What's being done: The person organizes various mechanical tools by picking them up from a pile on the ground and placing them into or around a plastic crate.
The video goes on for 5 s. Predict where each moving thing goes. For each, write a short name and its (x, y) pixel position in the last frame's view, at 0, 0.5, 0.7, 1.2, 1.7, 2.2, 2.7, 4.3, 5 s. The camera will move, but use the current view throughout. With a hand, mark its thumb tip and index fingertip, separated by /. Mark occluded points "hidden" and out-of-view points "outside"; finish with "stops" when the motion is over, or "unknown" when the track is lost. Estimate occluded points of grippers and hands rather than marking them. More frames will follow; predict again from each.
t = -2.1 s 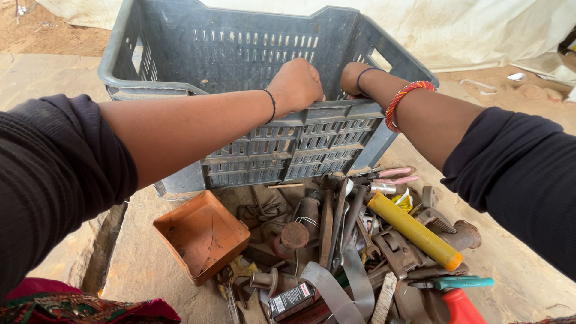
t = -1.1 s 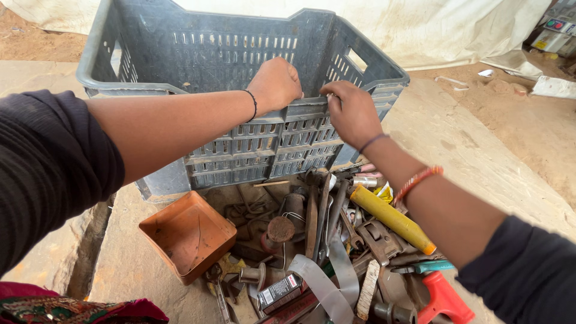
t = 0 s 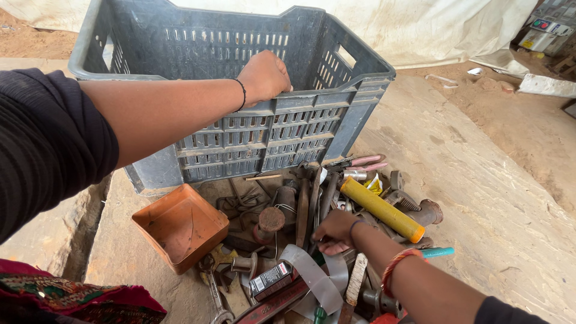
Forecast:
shiny silver open-end wrench: hidden (316, 189) (321, 165) (305, 110) (298, 129) (300, 132) (316, 129) (313, 119) (329, 103)
left hand: (289, 88)/(284, 91) (295, 80)/(290, 90) (298, 82)/(294, 90) (313, 85)/(300, 96) (308, 93)/(306, 95) (306, 96)/(300, 103) (313, 102)/(301, 107) (314, 72)/(312, 80) (323, 53)/(319, 64)
right hand: (315, 236)/(317, 240) (310, 206)/(308, 207) (307, 185)/(307, 187) (293, 152)/(292, 142) (288, 165)/(288, 157) (291, 170)/(289, 161) (321, 123)/(312, 141) unknown

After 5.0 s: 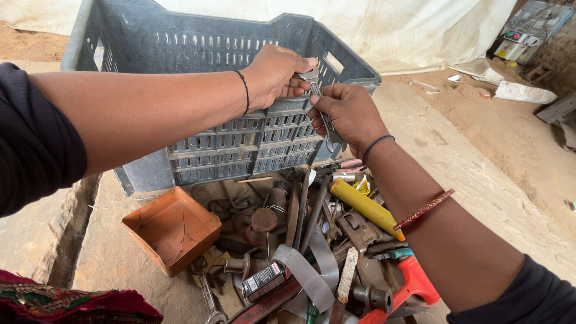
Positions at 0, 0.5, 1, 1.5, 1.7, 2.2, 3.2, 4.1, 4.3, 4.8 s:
shiny silver open-end wrench: (321, 110) (327, 102) (313, 94) (308, 78) (314, 65) (309, 74) hidden hidden hidden hidden
rusty brown open-end wrench: (330, 221) (330, 221) (330, 221) (330, 221) (330, 221) (330, 221) (330, 221) hidden hidden (321, 159)
left hand: (315, 62)/(312, 72) (319, 66)/(324, 62) (308, 53)/(303, 57) (269, 43)/(269, 70) (278, 52)/(273, 80) (285, 61)/(273, 82) (287, 70)/(275, 87) (284, 78)/(275, 90) (285, 78)/(275, 91) (294, 63)/(279, 94)
right hand: (312, 97)/(311, 100) (324, 75)/(316, 93) (307, 86)/(299, 96) (314, 81)/(305, 93) (322, 67)/(315, 77) (316, 71)/(308, 68) (331, 110)/(327, 108) (330, 217)/(334, 216) (328, 214)/(335, 218) (320, 166)/(322, 170)

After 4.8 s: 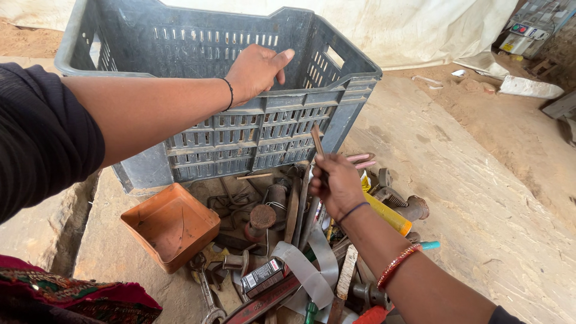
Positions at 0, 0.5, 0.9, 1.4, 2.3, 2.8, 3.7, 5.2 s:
rusty brown open-end wrench: (320, 151) (296, 100) (283, 91) (286, 73) (280, 75) (313, 95) (312, 67) hidden
left hand: (291, 54)/(277, 86) (298, 72)/(286, 87) (290, 62)/(276, 78) (296, 82)/(280, 88) (275, 35)/(275, 60) (312, 55)/(307, 67) (278, 53)/(264, 81) (318, 180)/(310, 182)
right hand: (319, 159)/(321, 162) (302, 96)/(290, 108) (288, 106)/(279, 119) (285, 88)/(273, 93) (298, 92)/(289, 109) (327, 83)/(307, 108) (322, 58)/(318, 66) (352, 185)/(331, 170)

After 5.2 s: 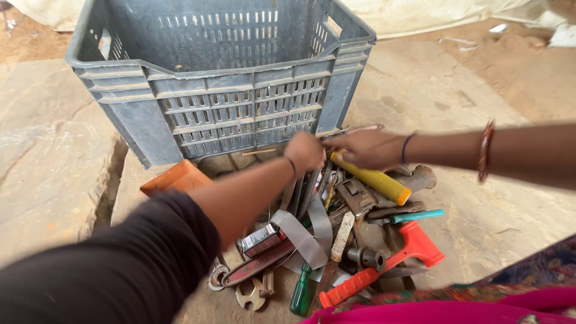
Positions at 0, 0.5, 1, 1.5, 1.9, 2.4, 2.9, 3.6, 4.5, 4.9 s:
tarnished grey open-end wrench: hidden hidden hidden hidden (340, 156) (341, 136) (341, 150) (342, 144) (336, 118) (334, 99)
left hand: (319, 156)/(312, 158) (333, 192)/(334, 195) (333, 191)/(330, 192) (340, 159)/(333, 164) (341, 159)/(345, 159) (331, 141)/(334, 156) (345, 154)/(345, 160) (345, 144)/(349, 150) (340, 128)/(343, 130) (331, 104)/(331, 123)
right hand: (342, 157)/(324, 143) (354, 200)/(347, 198) (347, 191)/(341, 190) (349, 159)/(331, 151) (346, 154)/(333, 144) (341, 139)/(349, 103) (344, 135)/(343, 119) (342, 117)/(337, 119) (342, 102)/(341, 103) (342, 95)/(343, 100)

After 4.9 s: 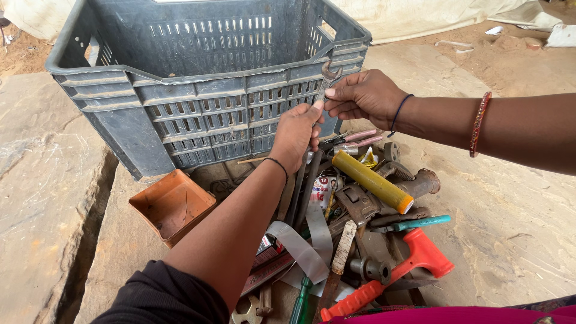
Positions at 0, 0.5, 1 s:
tarnished grey open-end wrench: (321, 97) (302, 74) (274, 24)
left hand: (319, 103)/(320, 123) (293, 74)/(305, 96) (270, 31)/(280, 39)
right hand: (330, 93)/(332, 98) (327, 87)/(328, 102) (333, 106)/(335, 116)

